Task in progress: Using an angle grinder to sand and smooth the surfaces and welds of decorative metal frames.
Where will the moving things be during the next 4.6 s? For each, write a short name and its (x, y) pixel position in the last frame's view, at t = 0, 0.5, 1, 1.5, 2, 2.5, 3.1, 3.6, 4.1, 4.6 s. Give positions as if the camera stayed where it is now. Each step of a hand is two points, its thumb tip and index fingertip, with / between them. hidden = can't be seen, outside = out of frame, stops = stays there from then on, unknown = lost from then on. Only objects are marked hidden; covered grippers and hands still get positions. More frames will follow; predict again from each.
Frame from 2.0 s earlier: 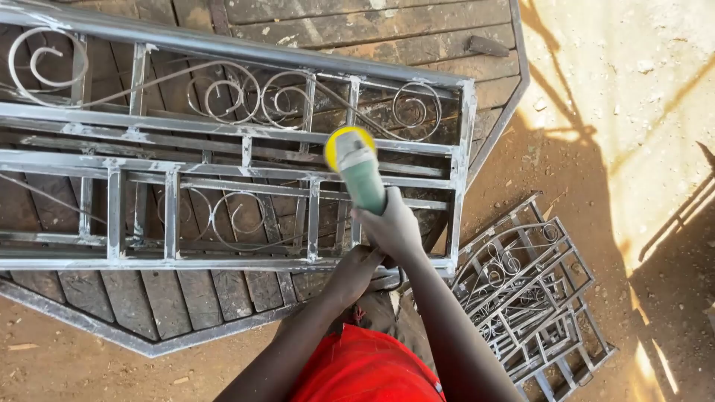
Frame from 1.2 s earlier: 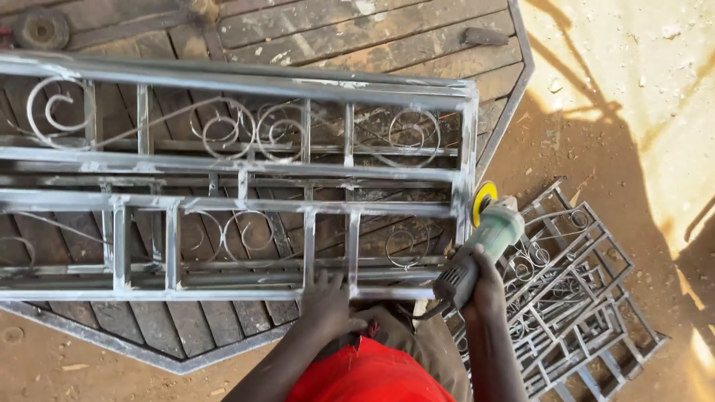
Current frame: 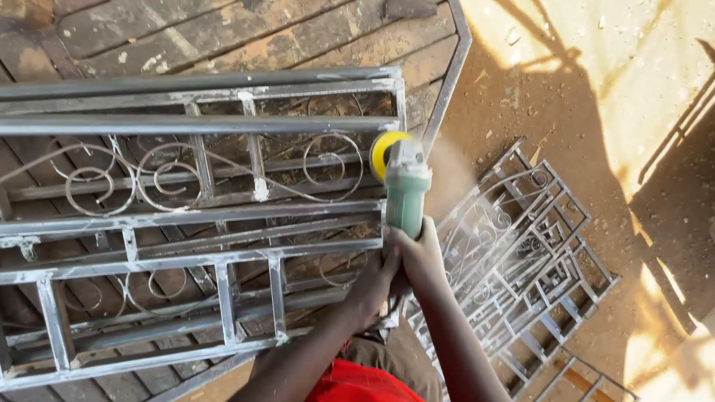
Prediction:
green angle grinder with yellow disc: (404, 209) (397, 218) (398, 208) (399, 202) (403, 207) (412, 198) (424, 207) (435, 197) (417, 190) (410, 186)
left hand: (405, 237)/(404, 250) (392, 255)/(399, 245) (398, 243)/(413, 248) (400, 235)/(413, 256) (404, 239)/(412, 245) (410, 233)/(411, 241) (437, 250)/(416, 251) (435, 237)/(431, 262) (411, 212)/(411, 234) (418, 208)/(413, 230)
right hand: (382, 230)/(401, 223) (383, 242)/(400, 226) (384, 228)/(400, 216) (384, 221)/(401, 210) (389, 225)/(401, 216) (399, 216)/(407, 210) (421, 222)/(415, 215) (426, 211)/(425, 207) (401, 204)/(414, 198) (393, 196)/(402, 195)

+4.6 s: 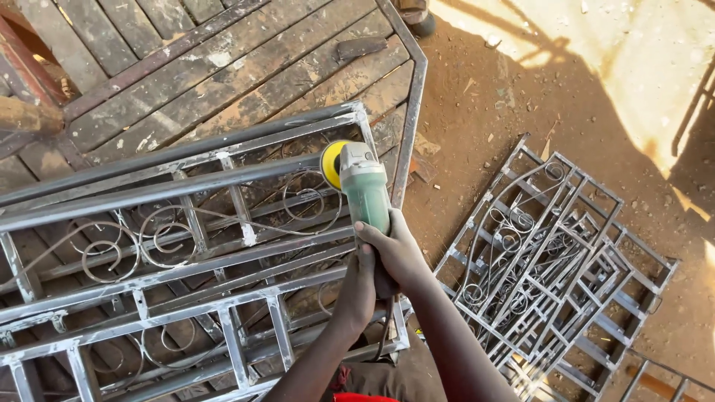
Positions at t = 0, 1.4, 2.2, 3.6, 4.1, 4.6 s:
green angle grinder with yellow disc: (369, 209) (422, 224) (422, 301) (425, 306) (405, 312) (245, 353)
left hand: (373, 230)/(386, 251) (438, 279)/(428, 279) (432, 335)/(449, 376) (463, 351)/(458, 346) (442, 362)/(429, 348) (279, 386)/(295, 365)
right hand: (349, 222)/(368, 219) (433, 214)/(408, 240) (417, 326)/(418, 302) (424, 336)/(428, 311) (402, 342)/(419, 334) (243, 389)/(278, 341)

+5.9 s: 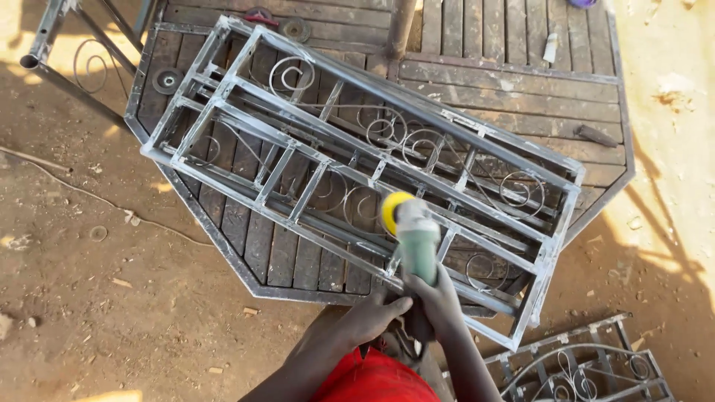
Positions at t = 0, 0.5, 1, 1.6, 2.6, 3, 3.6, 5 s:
green angle grinder with yellow disc: (418, 255) (513, 325) (519, 328) (481, 307) outside outside outside outside
decorative metal frame with scrolls and round top rail: (378, 171) (377, 174) (377, 224) (379, 222) (374, 231) (398, 270) (359, 214) (352, 252)
left hand: (411, 299)/(410, 299) (365, 281)/(361, 259) (380, 338)/(368, 321) (369, 225)/(359, 234) (394, 176)/(395, 158) (380, 255)/(361, 230) (248, 186)/(236, 167) (262, 244)/(254, 211)
right hand: (407, 278)/(412, 266) (509, 347)/(487, 330) (518, 346)/(493, 332) (482, 320)/(456, 311) outside outside outside outside

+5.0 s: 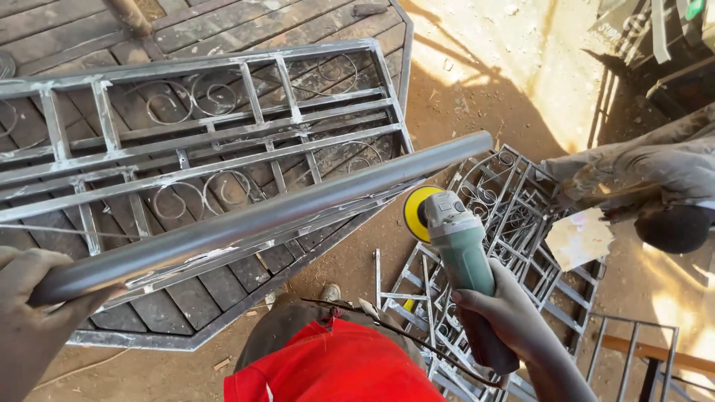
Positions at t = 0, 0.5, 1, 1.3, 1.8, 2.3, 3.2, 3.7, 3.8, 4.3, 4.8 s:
green angle grinder with yellow disc: (467, 266) (466, 250) (457, 249) (416, 293) (337, 282) (342, 289) (301, 314) (290, 319) (280, 323) (281, 317) (288, 305)
decorative metal frame with scrolls and round top rail: (240, 234) (244, 240) (253, 233) (246, 233) (208, 240) (133, 255) (92, 270) (91, 275) (85, 276) (92, 268) (160, 244)
left hand: (118, 293)/(78, 270) (137, 284)/(85, 275) (139, 278)/(83, 282) (154, 274)/(82, 278) (150, 256)/(61, 270) (134, 262)/(60, 246) (131, 265)/(49, 267) (121, 263)/(50, 265) (123, 260)/(47, 270) (135, 255)/(45, 254) (138, 246)/(57, 252)
right hand: (454, 296)/(460, 273) (459, 274)/(462, 254) (449, 278)/(452, 255) (413, 325)/(408, 294) (331, 319)/(348, 296) (330, 323)/(345, 301) (295, 358)/(317, 331) (287, 362)/(308, 334) (278, 367)/(293, 332) (276, 363)/(295, 329) (283, 348)/(302, 320)

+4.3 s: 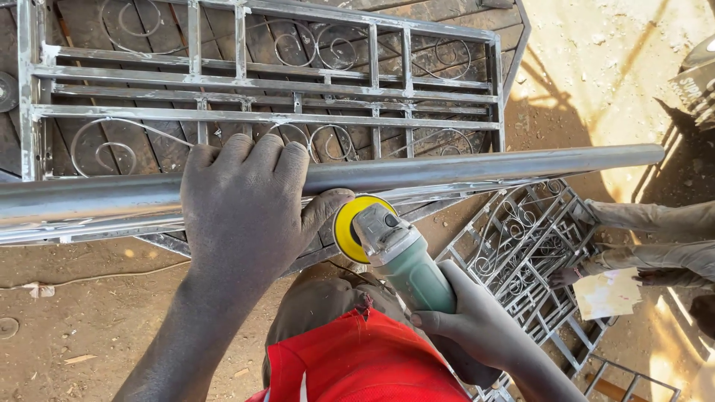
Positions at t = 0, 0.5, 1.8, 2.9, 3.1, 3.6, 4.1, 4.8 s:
green angle grinder with yellow disc: (418, 279) (425, 270) (387, 264) (442, 337) (449, 352) (444, 372) (386, 367) (332, 371)
decorative metal frame with scrolls and round top rail: (318, 190) (363, 184) (390, 169) (385, 205) (393, 209) (386, 218) (318, 197) (211, 247)
left hand: (355, 189)/(284, 166) (347, 180)/(281, 166) (314, 141)/(289, 127) (313, 183)/(278, 168) (311, 188)/(276, 169) (306, 204)/(277, 178) (155, 158)/(141, 141) (64, 227)/(133, 154)
right hand: (413, 319)/(426, 293) (421, 308)/(433, 287) (391, 303)/(392, 271) (443, 376)/(444, 344) (449, 392)/(449, 362) outside/(436, 377) outside/(371, 364) (318, 394)/(308, 376)

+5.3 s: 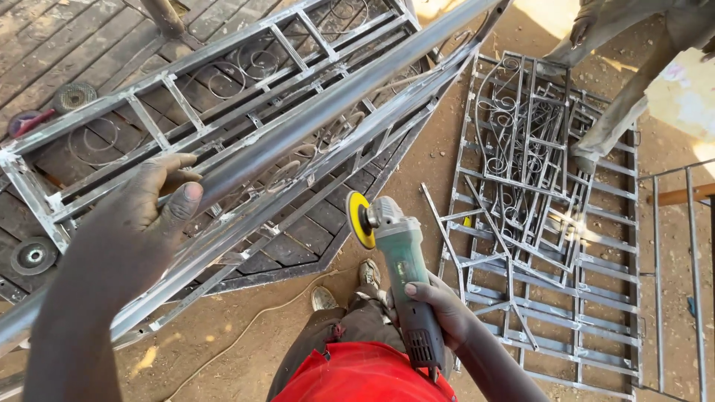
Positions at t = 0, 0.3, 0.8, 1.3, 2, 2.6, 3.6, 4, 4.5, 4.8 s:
green angle grinder with yellow disc: (404, 268) (397, 272) (356, 258) (292, 280) (366, 261) (365, 230) (318, 244) (320, 236) (361, 209) (361, 207)
decorative metal frame with scrolls and round top rail: (285, 184) (274, 193) (250, 205) (274, 180) (276, 177) (254, 185) (252, 198) (273, 181) (319, 158) (325, 158)
left hand: (193, 192)/(194, 170) (164, 232)/(167, 235) (191, 235)/(158, 239) (190, 231)/(157, 228) (224, 221)/(179, 229) (209, 188)/(168, 209) (202, 184)/(164, 208) (201, 188)/(168, 210) (189, 192)/(171, 213) (185, 197)/(172, 217)
right hand: (407, 291)/(399, 278) (397, 299)/(390, 279) (355, 293)/(368, 273) (303, 313)/(320, 283) (362, 287)/(369, 272) (367, 257)/(376, 241) (327, 265)/(338, 249) (326, 256)/(336, 241) (356, 219)/(361, 217) (355, 219)/(359, 219)

